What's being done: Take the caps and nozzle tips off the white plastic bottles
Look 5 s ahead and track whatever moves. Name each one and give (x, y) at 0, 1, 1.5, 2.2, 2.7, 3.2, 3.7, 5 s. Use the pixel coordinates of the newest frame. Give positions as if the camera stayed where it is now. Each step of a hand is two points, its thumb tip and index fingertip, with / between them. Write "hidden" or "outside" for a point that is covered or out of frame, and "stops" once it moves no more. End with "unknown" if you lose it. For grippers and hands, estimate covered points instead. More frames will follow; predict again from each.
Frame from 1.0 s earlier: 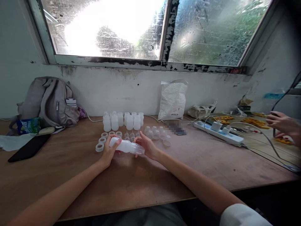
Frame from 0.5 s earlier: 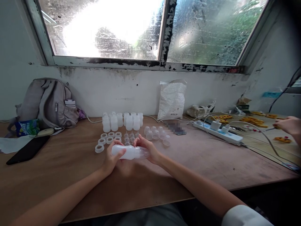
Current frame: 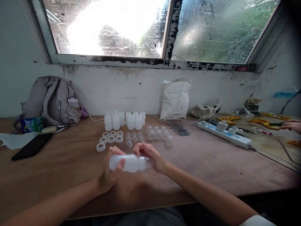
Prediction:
white plastic bottle with clear cap: (129, 163) (132, 169) (133, 172) (132, 149) (130, 148) (129, 142) (134, 157) (134, 156)
left hand: (123, 160)/(121, 157) (129, 175)/(127, 168) (129, 182)/(125, 176) (131, 151)/(131, 147) (128, 146)/(128, 144) (129, 149)/(126, 142) (131, 164)/(131, 153) (131, 163)/(130, 154)
right hand: (144, 142)/(140, 157) (134, 159)/(131, 165) (134, 159)/(135, 162) (145, 134)/(144, 140) (144, 138)/(142, 142) (143, 133)/(141, 130) (140, 144)/(143, 153) (147, 143)/(150, 151)

